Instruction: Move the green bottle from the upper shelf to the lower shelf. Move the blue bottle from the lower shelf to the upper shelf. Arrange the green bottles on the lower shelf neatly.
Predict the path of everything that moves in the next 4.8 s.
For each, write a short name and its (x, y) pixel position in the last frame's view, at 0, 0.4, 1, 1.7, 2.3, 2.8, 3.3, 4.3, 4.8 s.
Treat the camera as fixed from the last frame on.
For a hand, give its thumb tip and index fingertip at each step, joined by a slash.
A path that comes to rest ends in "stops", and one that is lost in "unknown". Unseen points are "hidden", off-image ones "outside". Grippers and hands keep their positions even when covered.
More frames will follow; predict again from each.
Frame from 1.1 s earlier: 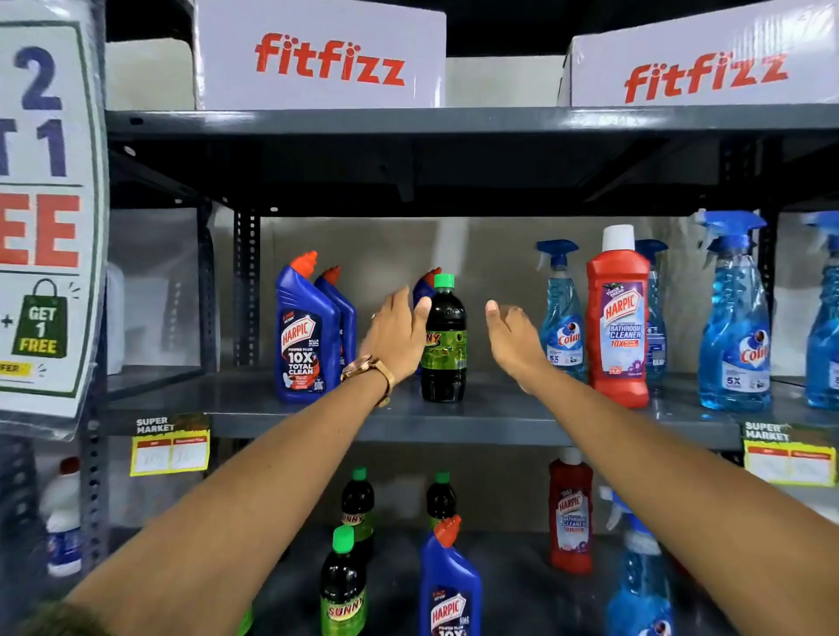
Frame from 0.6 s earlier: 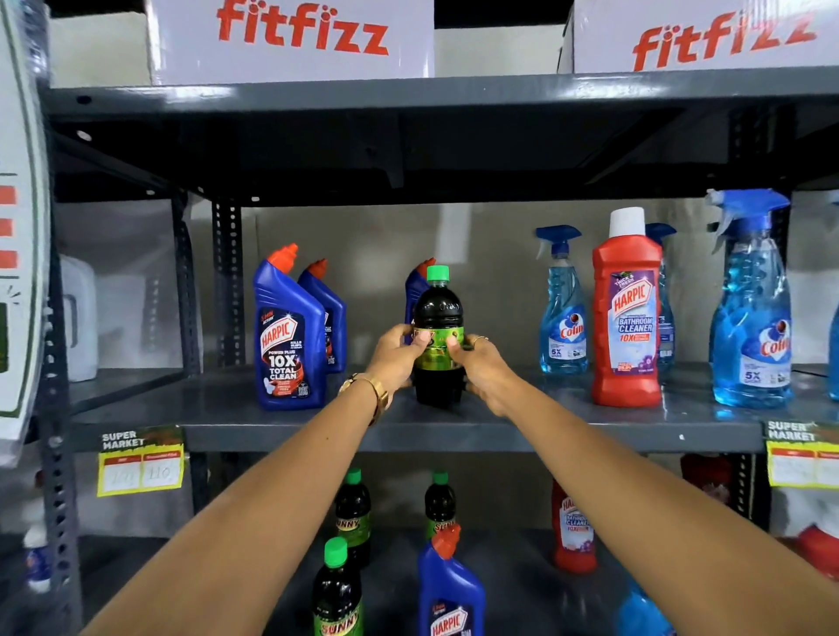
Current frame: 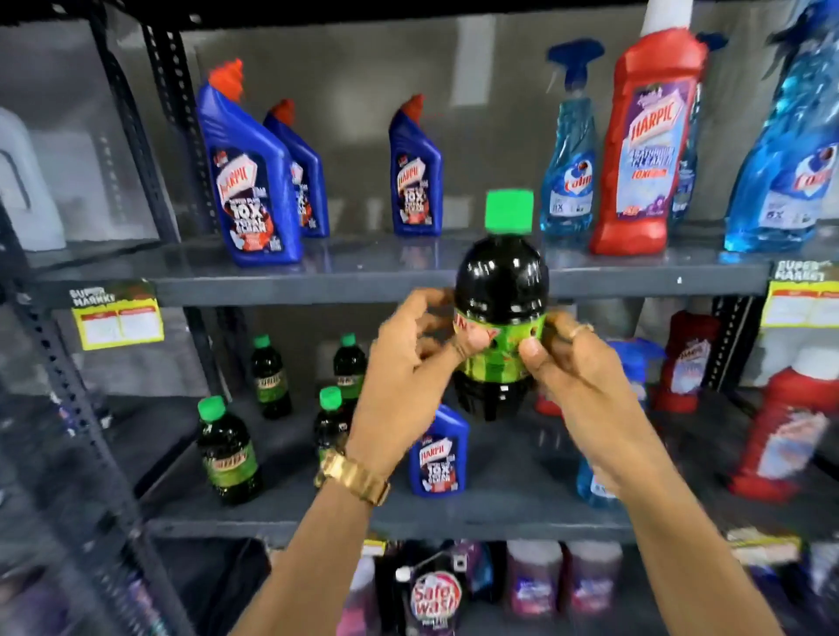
dark bottle with green cap and label: (499, 319) (518, 444) (505, 439) (505, 439) (505, 439) (505, 439) (505, 439) (429, 443) (446, 445)
blue Harpic bottle with orange cap: (439, 449) (439, 449) (439, 449) (419, 426) (408, 128) (413, 170) (417, 176) stops
left hand: (488, 332)/(474, 299) (506, 460)/(507, 436) (461, 479)/(445, 464) (410, 449)/(397, 448) (401, 136)/(383, 150) (404, 169)/(391, 178) (450, 383)/(452, 359) (428, 460)/(407, 433) (571, 469)/(556, 437)
right hand: (522, 340)/(505, 318) (531, 463)/(522, 445) (500, 497)/(497, 498) (437, 463)/(452, 438) (418, 163)/(444, 140) (425, 192)/(447, 176) (542, 367)/(531, 356) (442, 457)/(446, 435) (654, 455)/(678, 450)

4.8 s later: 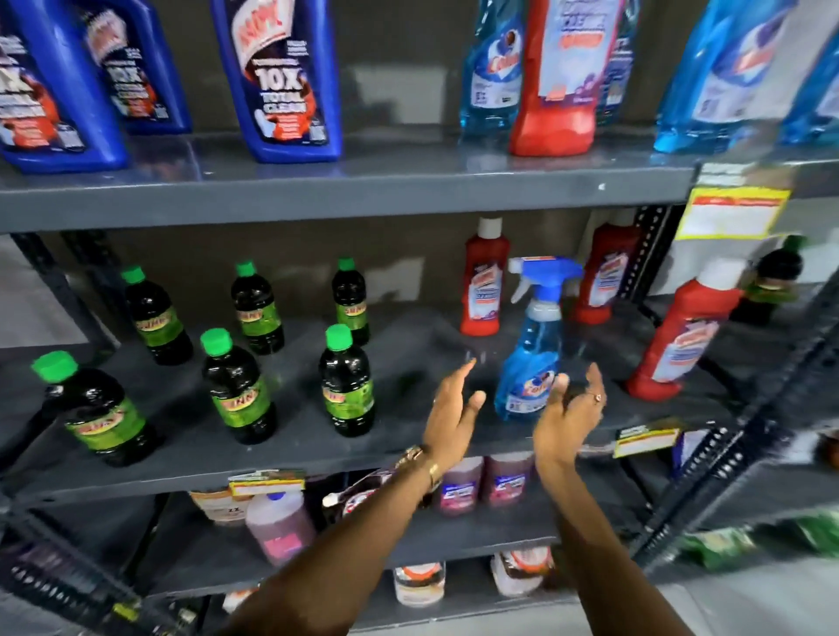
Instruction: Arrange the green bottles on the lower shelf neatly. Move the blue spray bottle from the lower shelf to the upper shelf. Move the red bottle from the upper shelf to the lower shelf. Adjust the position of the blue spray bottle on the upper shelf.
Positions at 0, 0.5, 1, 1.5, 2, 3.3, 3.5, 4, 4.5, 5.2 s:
blue Colin spray bottle: (534, 351) (534, 375) (567, 5) (429, 6) (416, 13) (416, 13) (416, 13) (416, 13) outside (521, 9)
red Harpic bottle with white cap: (568, 55) (568, 55) (568, 55) (568, 55) (568, 55) (544, 344) (528, 355) (548, 348) stops
left hand: (484, 395)/(472, 364) (522, 429)/(513, 393) (545, 118)/(514, 28) (438, 68)/(433, 26) (562, 28)/outside (536, 362)/(523, 346) (515, 374)/(505, 359) (536, 348)/(502, 307) (451, 78)/outside (537, 115)/(510, 0)
right hand: (562, 375)/(584, 368) (545, 413)/(549, 395) (609, 91)/(621, 52) (463, 42)/(478, 41) outside (546, 357)/(553, 334) (534, 368)/(541, 349) (564, 349)/(594, 305) (464, 67)/(490, 43) (535, 87)/(546, 66)

